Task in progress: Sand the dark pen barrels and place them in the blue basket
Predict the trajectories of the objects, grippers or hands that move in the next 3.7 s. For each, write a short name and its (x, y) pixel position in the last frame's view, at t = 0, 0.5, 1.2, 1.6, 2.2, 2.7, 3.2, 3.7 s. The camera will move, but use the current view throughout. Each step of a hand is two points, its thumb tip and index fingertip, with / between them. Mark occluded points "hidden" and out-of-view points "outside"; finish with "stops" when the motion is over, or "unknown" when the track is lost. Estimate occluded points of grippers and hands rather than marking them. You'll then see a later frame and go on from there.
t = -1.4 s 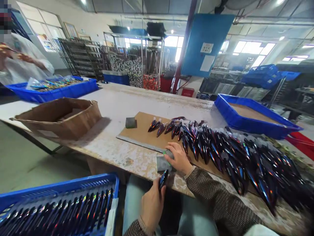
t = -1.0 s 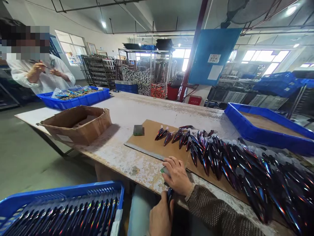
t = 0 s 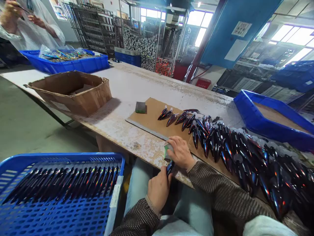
dark glossy pen barrel: (170, 168) (168, 169) (169, 171) (168, 168) (170, 175) (169, 170) (169, 173) (169, 178)
green and gray sanding block: (169, 149) (175, 145) (173, 155) (172, 153) (170, 153) (179, 142) (169, 152) (178, 149)
left hand: (169, 177)/(166, 175) (167, 175)/(165, 165) (168, 176)/(166, 164) (168, 175)/(165, 165) (170, 162)/(170, 175) (168, 164)/(169, 177) (168, 164)/(170, 177) (168, 162)/(173, 171)
right hand: (168, 152)/(166, 145) (174, 144)/(172, 137) (170, 152)/(168, 147) (170, 152)/(169, 147) (168, 147)/(170, 143) (173, 142)/(175, 140) (167, 148)/(169, 143) (173, 151)/(175, 146)

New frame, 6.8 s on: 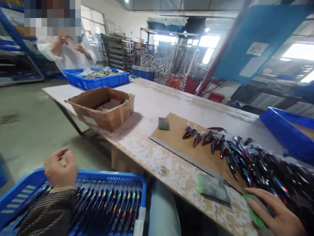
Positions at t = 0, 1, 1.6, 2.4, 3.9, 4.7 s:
dark glossy pen barrel: (187, 131) hidden (195, 148) (205, 201) (209, 199) (211, 202)
green and gray sanding block: (256, 210) (297, 234) (283, 213) (204, 177) (220, 186) (219, 166)
right hand: (251, 201)/(247, 194) (287, 225)/(280, 211) (281, 204)/(269, 192) (204, 172)/(201, 166) (214, 182)/(209, 174) (215, 160)/(212, 157)

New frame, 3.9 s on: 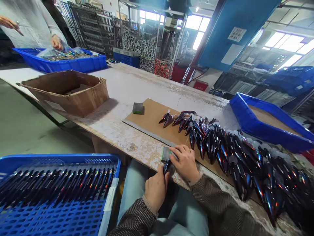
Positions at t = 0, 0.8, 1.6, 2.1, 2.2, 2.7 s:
dark glossy pen barrel: (167, 167) (166, 167) (168, 167) (168, 170) (170, 170) (176, 179)
green and gray sanding block: (174, 155) (177, 141) (175, 141) (174, 151) (177, 153) (185, 154)
left hand: (166, 174)/(162, 172) (168, 171)/(165, 173) (168, 162)/(169, 175) (168, 160)/(169, 173) (168, 161)/(171, 177) (174, 169)/(179, 192)
right hand: (170, 153)/(168, 148) (174, 137)/(173, 135) (169, 144)/(169, 142) (171, 150)/(170, 146) (173, 150)/(172, 145) (182, 149)/(179, 145)

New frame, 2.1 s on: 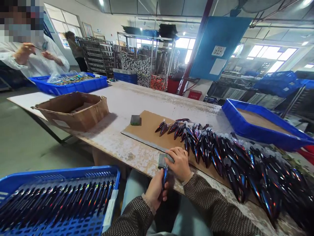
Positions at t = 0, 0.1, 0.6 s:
dark glossy pen barrel: (165, 177) (167, 177) (172, 185)
green and gray sanding block: (170, 158) (172, 159) (178, 159)
left hand: (164, 167)/(167, 180) (164, 168)/(168, 183) (170, 175)/(176, 197)
right hand: (167, 157)/(166, 153) (168, 156)/(167, 152) (175, 155)/(172, 151)

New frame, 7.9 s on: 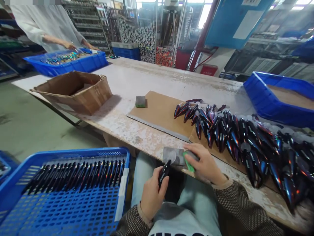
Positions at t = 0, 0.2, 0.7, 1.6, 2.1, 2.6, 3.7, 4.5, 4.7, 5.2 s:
dark glossy pen barrel: (164, 172) (169, 172) (171, 171) (170, 172) (169, 171) (168, 170) (167, 167) stops
green and gray sanding block: (190, 160) (181, 148) (172, 143) (195, 145) (198, 142) stops
small pale-handled scraping tool: hidden hidden hidden hidden (213, 172) (209, 166) (180, 153) stops
right hand: (186, 155)/(182, 149) (178, 144)/(176, 138) (166, 144)/(164, 141) (196, 146)/(195, 139) (209, 169)/(214, 174) (200, 165)/(200, 165) (173, 155)/(176, 156) stops

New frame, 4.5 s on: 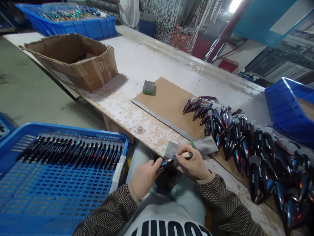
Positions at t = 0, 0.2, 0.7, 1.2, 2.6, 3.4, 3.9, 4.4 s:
small pale-handled scraping tool: (185, 155) (185, 154) (184, 155) (183, 155) (184, 156) (185, 156) (185, 155) (196, 157)
left hand: (161, 170)/(161, 162) (160, 170)/(161, 162) (160, 169)/(161, 162) (160, 170)/(161, 161) (160, 169)/(161, 161) (160, 170)/(161, 161) (162, 171)/(161, 167) (165, 172)/(162, 171)
right hand: (177, 156)/(179, 158) (177, 155)/(180, 157) (176, 156)/(178, 157) (176, 155)/(178, 157) (176, 156)/(178, 158) (178, 156)/(180, 159) (182, 157)/(178, 150) (192, 156)/(190, 151)

